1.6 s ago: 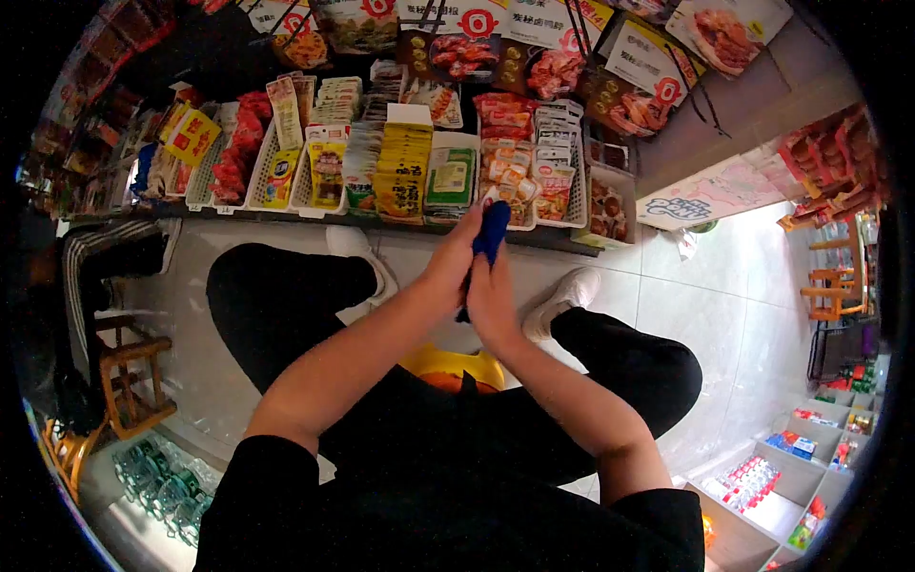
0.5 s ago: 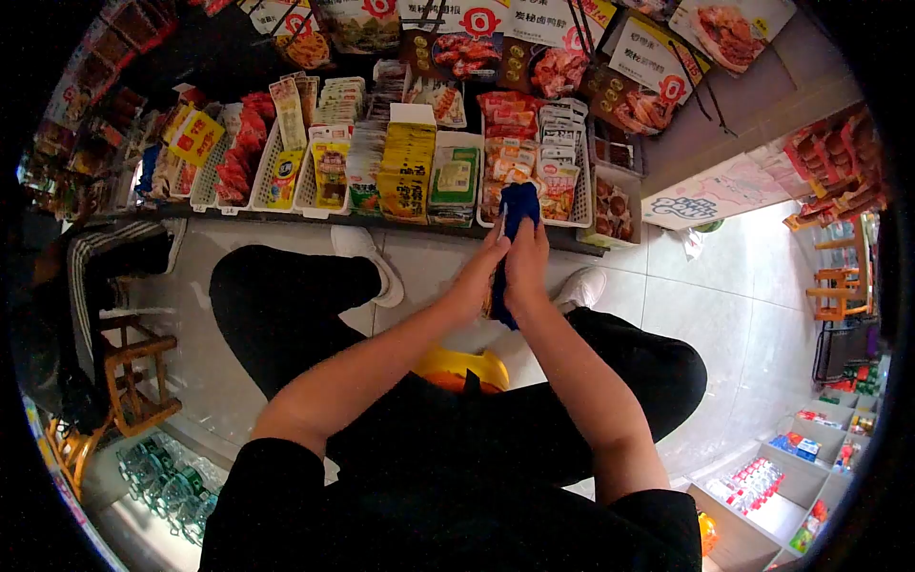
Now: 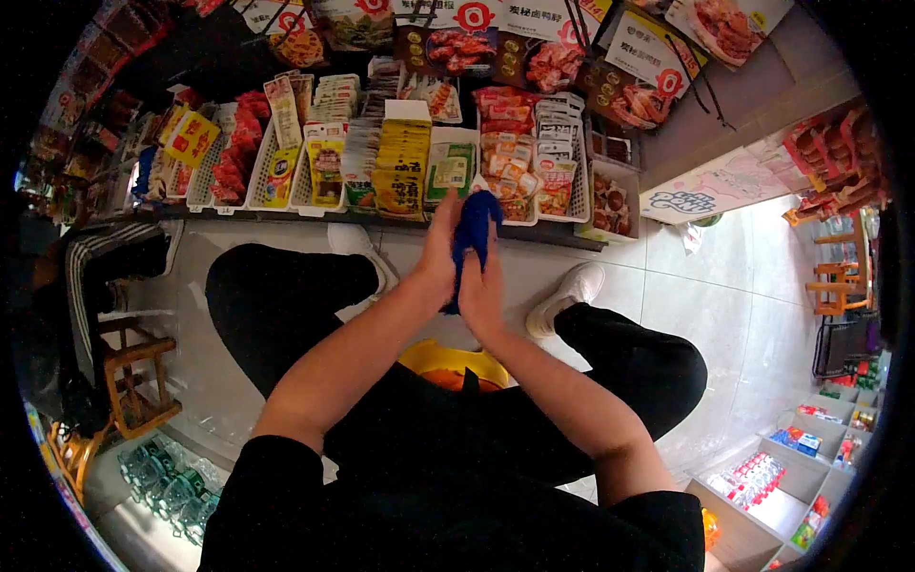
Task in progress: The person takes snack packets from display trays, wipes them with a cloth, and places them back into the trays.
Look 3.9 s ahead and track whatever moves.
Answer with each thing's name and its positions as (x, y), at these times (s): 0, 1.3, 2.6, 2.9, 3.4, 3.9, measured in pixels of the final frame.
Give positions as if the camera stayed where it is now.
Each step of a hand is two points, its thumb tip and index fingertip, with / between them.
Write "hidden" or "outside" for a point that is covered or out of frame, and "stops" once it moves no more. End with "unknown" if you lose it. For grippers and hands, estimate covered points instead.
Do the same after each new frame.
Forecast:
blue cloth: (475, 232) (544, 221) (491, 238) (535, 239) (477, 222) (522, 225)
red and white snack packet: (469, 214) (504, 237) (468, 267) (494, 263) (504, 222) (490, 256)
left hand: (448, 189)/(483, 202) (499, 208)/(507, 210) (458, 193)/(512, 205) (494, 215)/(520, 230) (444, 181)/(492, 195) (489, 215)/(516, 215)
right hand: (465, 246)/(489, 217) (561, 186)/(533, 183) (492, 220)/(510, 187) (554, 192)/(556, 193) (463, 260)/(484, 209) (525, 210)/(534, 193)

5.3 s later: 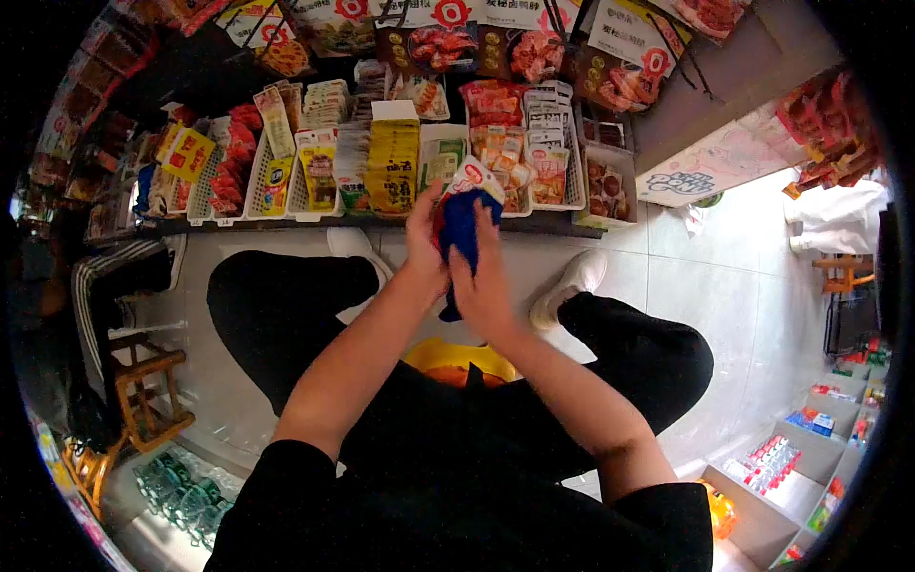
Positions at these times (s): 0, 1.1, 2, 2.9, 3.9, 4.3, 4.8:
blue cloth: (463, 233) (512, 243) (493, 256) (549, 178) (565, 209) (628, 175) (616, 194)
red and white snack packet: (469, 200) (495, 258) (484, 205) (462, 200) (517, 231) (528, 231) (550, 186)
left hand: (434, 187)/(476, 189) (492, 222)/(524, 230) (490, 209)/(496, 167) (453, 179)/(466, 177) (513, 216)/(516, 216) (522, 219)/(524, 218) (546, 176)/(544, 166)
right hand: (457, 256)/(476, 208) (521, 211)/(528, 197) (513, 201)/(485, 204) (538, 179)/(538, 180) (587, 173)/(592, 184) (628, 162)/(643, 167) (567, 181)/(559, 184)

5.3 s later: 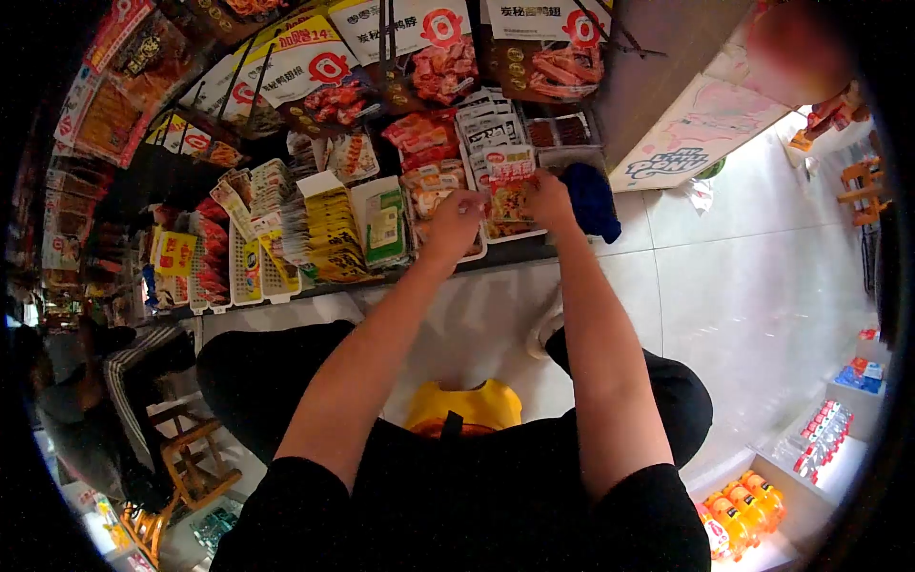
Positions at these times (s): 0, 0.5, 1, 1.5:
left hand: (476, 207)/(479, 201) (481, 272)/(483, 266) (457, 345)/(448, 348) (453, 360)/(450, 352)
right hand: (526, 186)/(531, 181) (509, 203)/(518, 194) (504, 241)/(514, 243) (455, 365)/(458, 353)

